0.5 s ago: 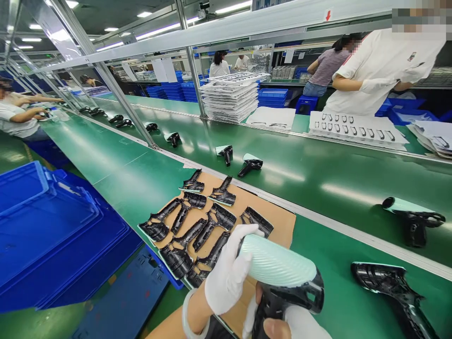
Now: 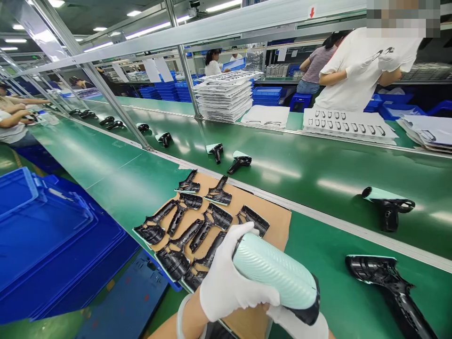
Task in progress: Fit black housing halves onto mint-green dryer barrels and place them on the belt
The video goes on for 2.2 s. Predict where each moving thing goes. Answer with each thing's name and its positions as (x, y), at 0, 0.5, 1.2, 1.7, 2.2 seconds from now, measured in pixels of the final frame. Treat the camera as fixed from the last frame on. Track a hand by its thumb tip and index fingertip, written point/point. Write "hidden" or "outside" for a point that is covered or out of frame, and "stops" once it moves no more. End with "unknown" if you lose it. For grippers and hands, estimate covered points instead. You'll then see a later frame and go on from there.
black and mint housing half: (270, 279) (271, 291) (268, 283) (267, 277) (245, 257)
black and mint housing half: (279, 265) (282, 275) (288, 278) (285, 279) (258, 253)
left hand: (282, 307)/(253, 226) (268, 272)/(257, 228) (288, 324)/(262, 230) (280, 293)/(262, 227) (232, 216)/(246, 218)

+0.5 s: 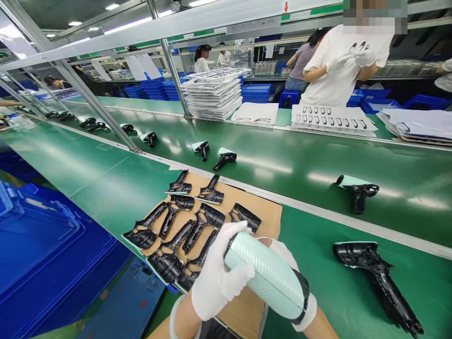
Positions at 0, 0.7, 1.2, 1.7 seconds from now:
black and mint housing half: (261, 284) (258, 277) (257, 271) (236, 253)
black and mint housing half: (272, 268) (277, 270) (274, 272) (248, 249)
left hand: (256, 266)/(247, 224) (276, 315)/(251, 225) (269, 286)/(252, 222) (222, 214)/(237, 215)
right hand: (256, 251)/(254, 255) (281, 227)/(276, 220) (274, 247)/(267, 249) unknown

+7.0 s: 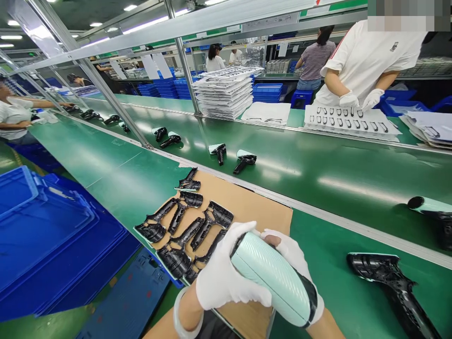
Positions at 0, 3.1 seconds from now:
black and mint housing half: (189, 183) (187, 170)
left hand: (275, 315)/(255, 225) (180, 162)/(183, 164)
right hand: (269, 249)/(260, 245) (219, 247)/(206, 244)

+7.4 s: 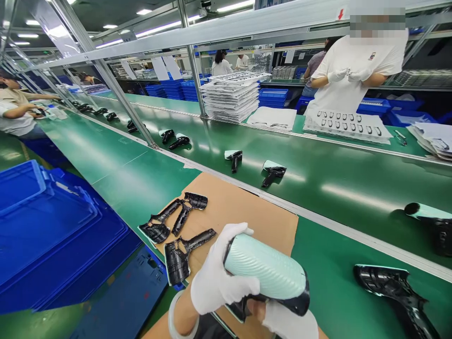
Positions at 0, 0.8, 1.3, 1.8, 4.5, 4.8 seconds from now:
black and mint housing half: (260, 275) (262, 276) (261, 280) (257, 274) (310, 185) (310, 185)
black and mint housing half: (272, 261) (273, 262) (283, 272) (285, 274) (311, 178) (311, 178)
black and mint housing half: (180, 258) (180, 258) (180, 258) (180, 258) (212, 240) (227, 245)
left hand: (254, 284)/(244, 225) (265, 269)/(246, 225) (276, 311)/(250, 226) (275, 309)/(253, 227) (210, 220)/(218, 233) (218, 224)/(224, 226)

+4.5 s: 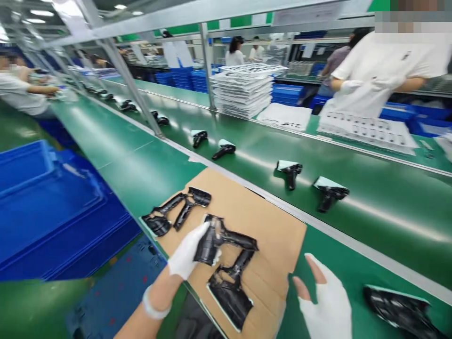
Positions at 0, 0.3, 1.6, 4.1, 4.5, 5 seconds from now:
black and mint housing half: (213, 240) (228, 247) (256, 258) (278, 262) (272, 277) (272, 298)
black and mint housing half: (196, 199) (196, 199) (237, 237) (272, 243) (278, 259) (281, 280)
left hand: (213, 220)/(220, 234) (221, 226)/(226, 228) (238, 234)/(249, 237) (256, 290)/(253, 231) (270, 314)/(253, 233) (265, 275)/(256, 238)
right hand: (297, 275)/(307, 255) (244, 253)/(245, 241) (274, 274)/(268, 251) (244, 297)/(245, 300) (255, 332)/(246, 311) unknown

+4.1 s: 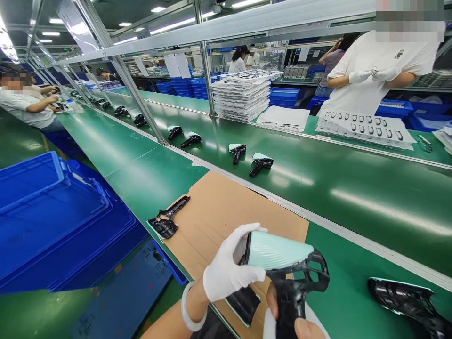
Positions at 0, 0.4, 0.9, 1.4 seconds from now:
black and mint housing half: (284, 256) (279, 272) (281, 289) (279, 302)
black and mint housing half: (277, 239) (285, 255) (290, 273) (291, 287)
left hand: (264, 280)/(258, 227) (279, 301)/(259, 229) (272, 266)/(262, 233) (294, 329)/(269, 240)
right hand: (253, 292)/(254, 296) (265, 326)/(255, 308) unknown

